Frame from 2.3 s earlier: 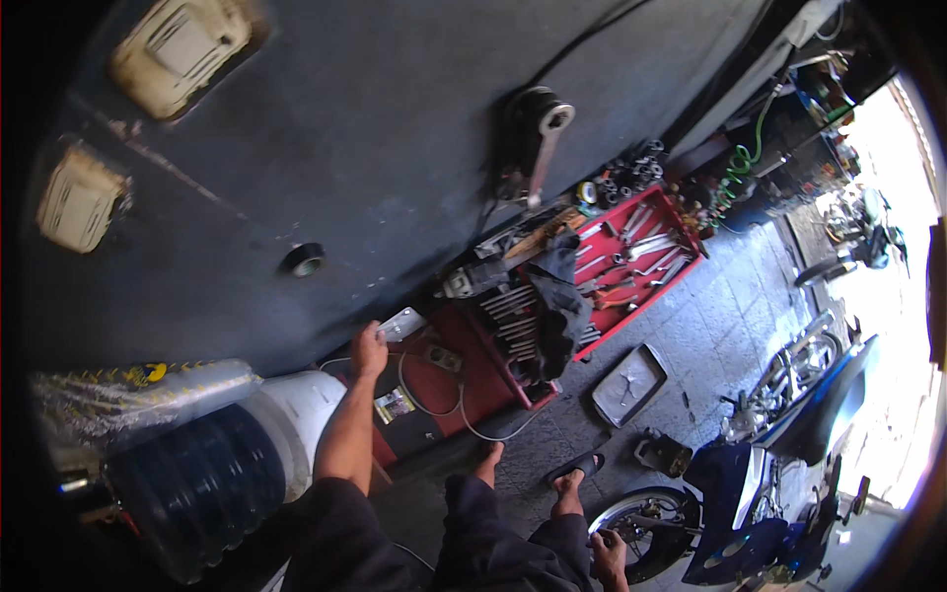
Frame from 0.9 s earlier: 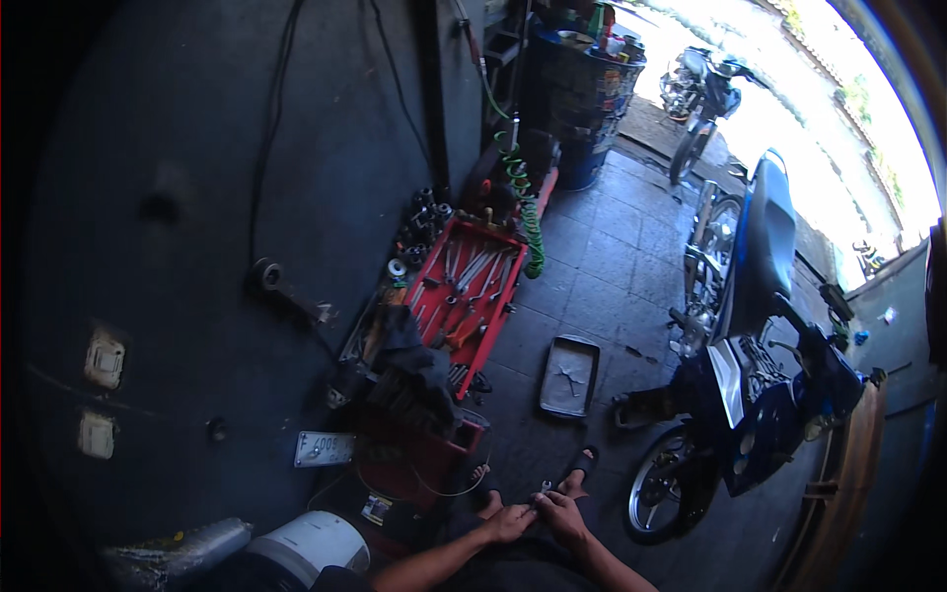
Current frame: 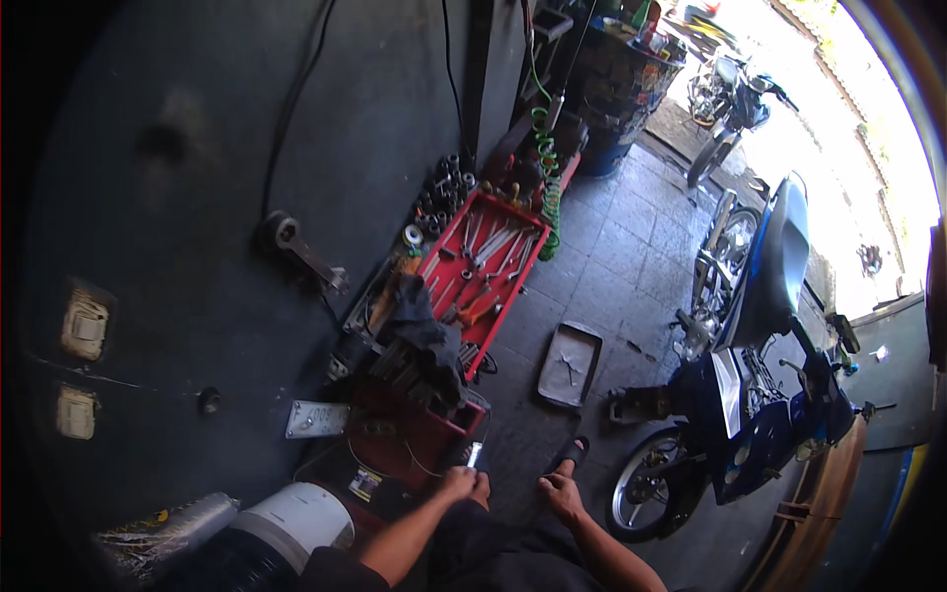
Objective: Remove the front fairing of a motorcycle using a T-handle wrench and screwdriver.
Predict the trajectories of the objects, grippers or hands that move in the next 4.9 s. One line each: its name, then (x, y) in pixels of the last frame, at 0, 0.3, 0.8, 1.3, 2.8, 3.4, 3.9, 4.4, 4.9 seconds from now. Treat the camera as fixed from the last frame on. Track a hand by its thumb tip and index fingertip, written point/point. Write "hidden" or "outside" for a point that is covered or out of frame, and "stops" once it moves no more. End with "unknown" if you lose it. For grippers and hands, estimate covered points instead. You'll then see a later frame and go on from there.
small metal spanner: (473, 456) (520, 434) (504, 271) hidden hidden hidden hidden hidden hidden
dark cloth rag: (422, 334) (422, 334) (426, 330) (473, 368) (483, 545) (485, 529) (488, 521) (479, 465) (457, 414)
T-handle wrench: hidden hidden hidden hidden hidden (452, 375) (445, 356) (442, 354) (455, 345)
left hand: (473, 467)/(471, 476) (514, 455)/(512, 465) (452, 383)/(422, 368) (489, 397)/(476, 401) (460, 553)/(467, 554) (457, 536)/(464, 536) (460, 531)/(467, 530) (445, 475)/(451, 480) (370, 567)/(402, 565)
right hand: (542, 479)/(539, 480) (518, 441)/(511, 445) (497, 273)/(496, 283) (486, 368)/(472, 362) (466, 369)/(459, 361) (461, 372)/(453, 365) (453, 352)/(449, 345) (455, 353)/(449, 345) (475, 347)/(478, 333)

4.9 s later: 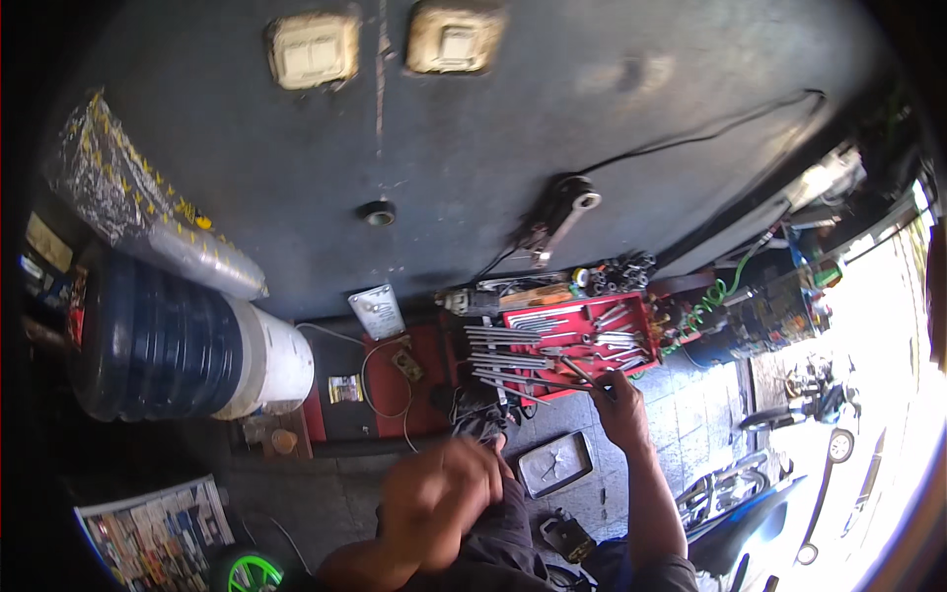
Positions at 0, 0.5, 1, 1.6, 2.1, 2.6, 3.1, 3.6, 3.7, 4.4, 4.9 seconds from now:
T-handle wrench: (583, 376) (551, 558) outside outside outside outside outside outside outside outside outside
left hand: (473, 476)/(483, 494) outside outside outside outside outside outside outside outside outside outside
right hand: (595, 390)/(604, 383) (558, 576)/(540, 583) outside outside outside outside outside outside outside outside outside

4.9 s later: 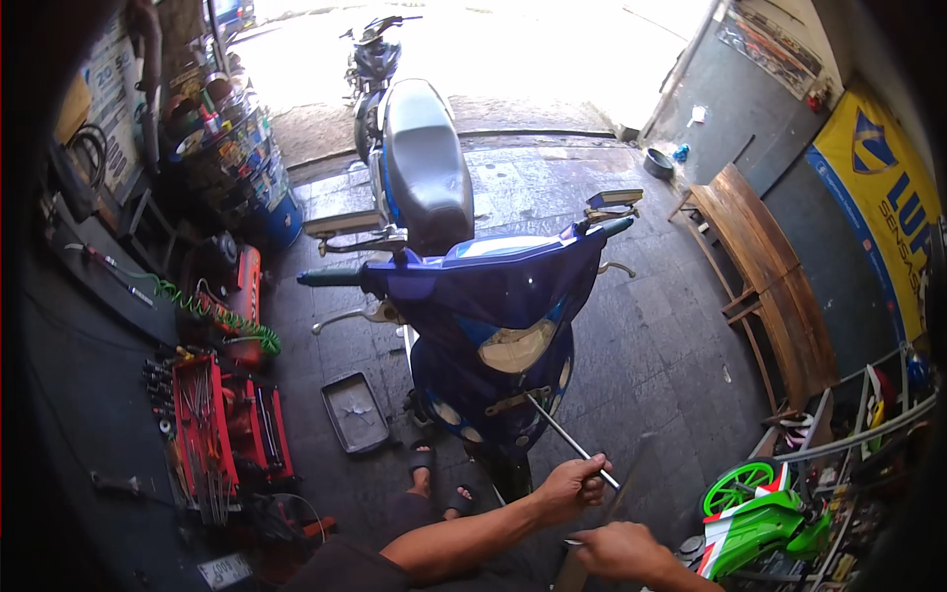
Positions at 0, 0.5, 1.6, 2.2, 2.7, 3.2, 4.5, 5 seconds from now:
T-handle wrench: (579, 448) (573, 461) (576, 460) (557, 466) stops
left hand: (598, 458)/(605, 472) (597, 470)/(599, 486) (583, 453)/(588, 470) (566, 461)/(574, 478) (566, 453)/(575, 471) (580, 462)/(589, 479) stops
right hand: (602, 537)/(594, 530) (637, 522)/(643, 509) (593, 544)/(594, 542) (596, 536)/(594, 532) (591, 510)/(602, 491) (595, 531)/(584, 512) (626, 530)/(617, 511) (599, 544)/(586, 518)

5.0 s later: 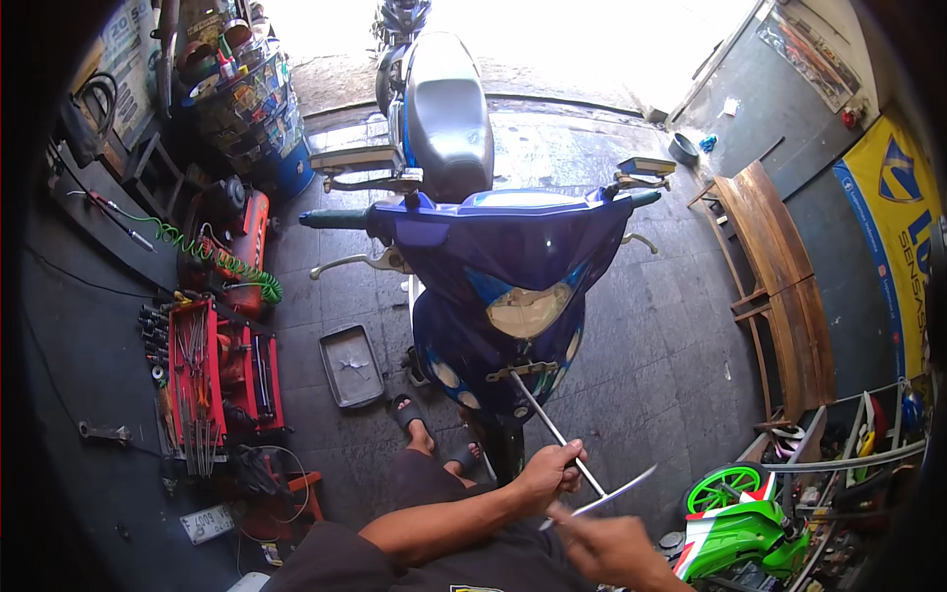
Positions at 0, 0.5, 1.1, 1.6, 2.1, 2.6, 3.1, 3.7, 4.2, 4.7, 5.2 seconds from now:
T-handle wrench: (564, 444) (560, 445) (548, 450) (530, 449) (462, 458) (362, 470) (282, 442) (255, 461) (237, 488) (224, 487) (209, 456)
left hand: (577, 441)/(583, 460) (569, 439)/(574, 459) (557, 439)/(561, 460) (541, 449)/(543, 469) (468, 450)/(478, 468) (357, 455)/(368, 471) (279, 430)/(292, 443) (259, 467)/(267, 477) (240, 493)/(247, 499) (226, 486)/(231, 493) (212, 454)/(220, 471)
right hand: (591, 533)/(581, 503) (598, 522)/(603, 496) (580, 418)/(568, 428) (534, 359)/(517, 379) (528, 358)/(514, 374) (533, 349)/(533, 368) (567, 344)/(570, 365) (587, 341)/(598, 358) (587, 347)/(601, 353) (601, 349)/(611, 363) (599, 350)/(605, 369)

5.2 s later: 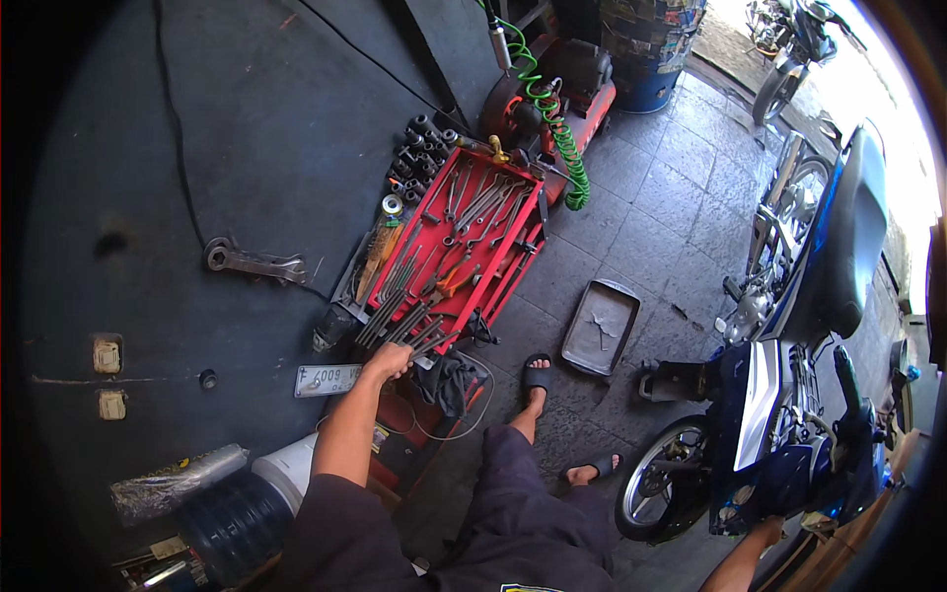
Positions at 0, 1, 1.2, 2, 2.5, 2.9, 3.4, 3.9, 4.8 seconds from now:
T-handle wrench: (405, 345) (415, 347) (409, 347) (406, 349) (400, 347) (405, 341) (404, 345) (409, 359) (342, 348)
metal license plate bracket: hidden hidden hidden (769, 526) (758, 527) (754, 529) (757, 525) (758, 533) (662, 384)
left hand: (412, 346)/(407, 367) (426, 354)/(417, 355) (425, 356)/(415, 355) (464, 376)/(456, 377) (443, 384)/(440, 389) (454, 373)/(451, 378) (458, 383)/(456, 387) (463, 390)/(460, 395) (508, 499)/(502, 499)
right hand: (782, 517)/(768, 527) (780, 520)/(767, 522) (778, 521)/(764, 525) (775, 517)/(768, 525) (775, 525)/(768, 521) (772, 531)/(767, 527) (761, 518)/(755, 520) (766, 522)/(762, 526) (664, 381)/(670, 386)

